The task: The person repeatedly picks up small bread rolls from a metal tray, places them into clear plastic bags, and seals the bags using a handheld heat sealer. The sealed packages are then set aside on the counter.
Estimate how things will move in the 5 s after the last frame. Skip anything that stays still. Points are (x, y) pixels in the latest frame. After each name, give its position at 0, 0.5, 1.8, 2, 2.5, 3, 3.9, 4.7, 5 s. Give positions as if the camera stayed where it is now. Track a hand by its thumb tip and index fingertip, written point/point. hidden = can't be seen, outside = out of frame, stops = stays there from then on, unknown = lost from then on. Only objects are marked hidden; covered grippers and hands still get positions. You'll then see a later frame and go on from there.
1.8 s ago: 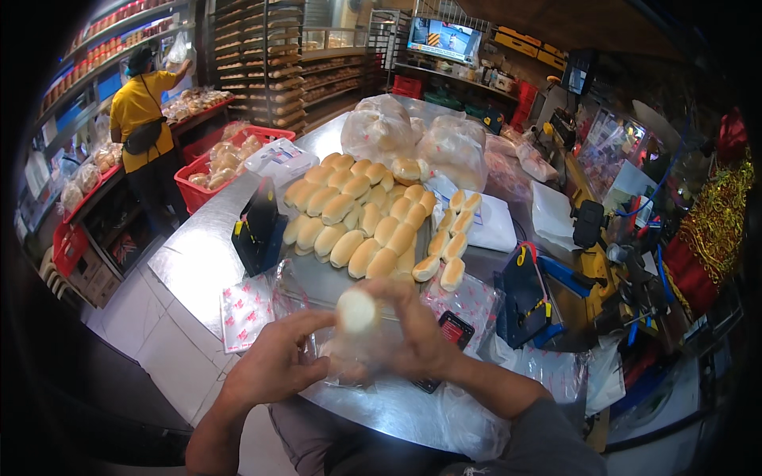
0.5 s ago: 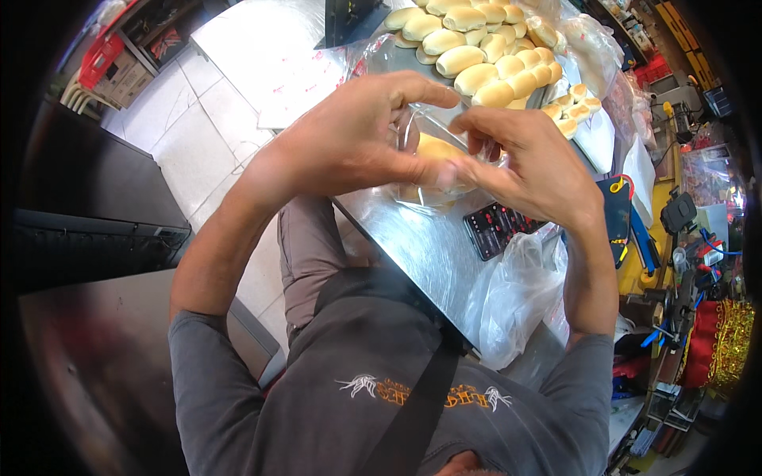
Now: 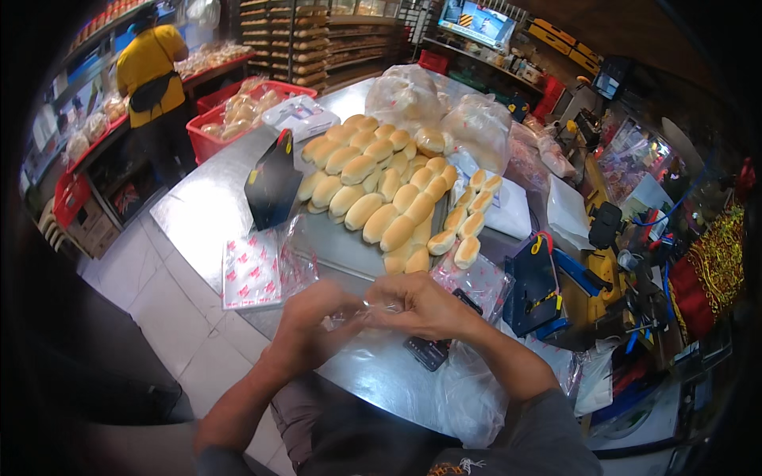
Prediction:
clear plastic bag of bread rolls: (355, 324) (369, 332) (357, 360) (357, 360) (334, 328) (367, 313) (367, 354) (339, 381) (332, 435)
left hand: (364, 320)/(348, 302) (363, 320)/(371, 307) (363, 350)/(364, 329) (358, 348)/(361, 326) (310, 278)/(334, 283) (295, 282)/(321, 289) (320, 301)/(332, 304) (311, 338)/(331, 353) (359, 401)/(376, 411)
right hand: (371, 323)/(380, 308) (374, 310)/(382, 295) (343, 343)/(343, 335) (342, 337)/(340, 330) (363, 339)/(344, 303) (382, 329)/(377, 287) (388, 382)/(387, 308) (374, 368)/(365, 338) (364, 422)/(322, 404)

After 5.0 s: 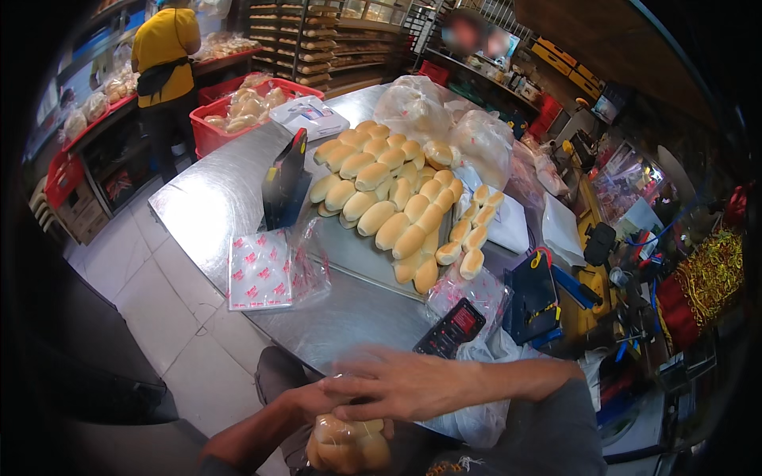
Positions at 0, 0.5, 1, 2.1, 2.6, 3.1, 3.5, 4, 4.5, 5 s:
clear plastic bag of bread rolls: (348, 440) (314, 429) (257, 174) (228, 203) hidden hidden hidden hidden hidden hidden
empty clear plastic bag: hidden hidden hidden hidden hidden hidden hidden (271, 263) (269, 262) (264, 277)
left hand: (374, 406)/(388, 415) (322, 411)/(373, 408) (240, 198)/(264, 146) (214, 212)/(227, 164) (279, 211)/(276, 185) (356, 320)/(363, 307) (308, 292)/(318, 267) (279, 272)/(261, 248) (278, 271)/(277, 262) (273, 305)/(249, 268)
right hand: (379, 426)/(341, 409) (361, 398)/(336, 385) (274, 173)/(285, 175) (328, 237)/(331, 233) (379, 262)/(378, 253) (417, 330)/(413, 316) (407, 325)/(403, 315) (299, 278)/(285, 269) (282, 283)/(276, 279) (274, 275)/(268, 267)

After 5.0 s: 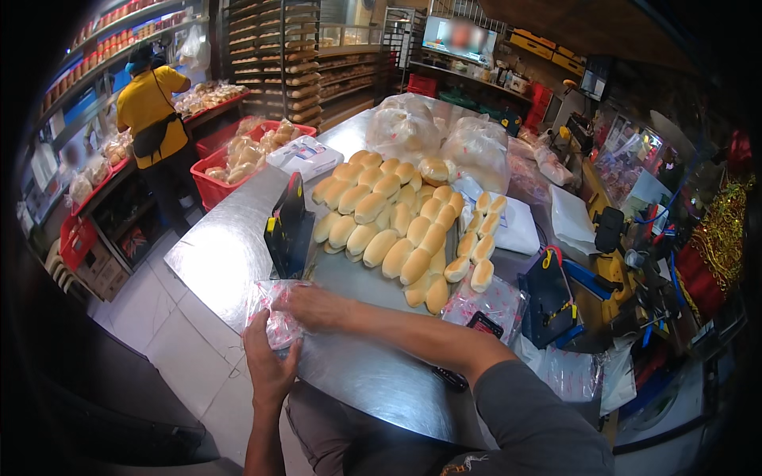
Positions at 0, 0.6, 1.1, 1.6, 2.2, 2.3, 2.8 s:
empty clear plastic bag: (282, 319) (292, 300) (359, 319) (366, 332) (359, 355) (358, 344) (364, 346)
left hand: (294, 343)/(266, 312) (284, 323)/(273, 293) (360, 317)/(355, 306) (345, 328)/(349, 329) (361, 349)/(359, 366) (369, 349)/(369, 371) (349, 356)/(354, 356)
right hand: (292, 316)/(285, 309) (313, 306)/(313, 297) (373, 311)/(375, 300) (391, 327)/(390, 322) (367, 375)/(372, 350) (370, 373)/(372, 355) (377, 345)/(380, 336)

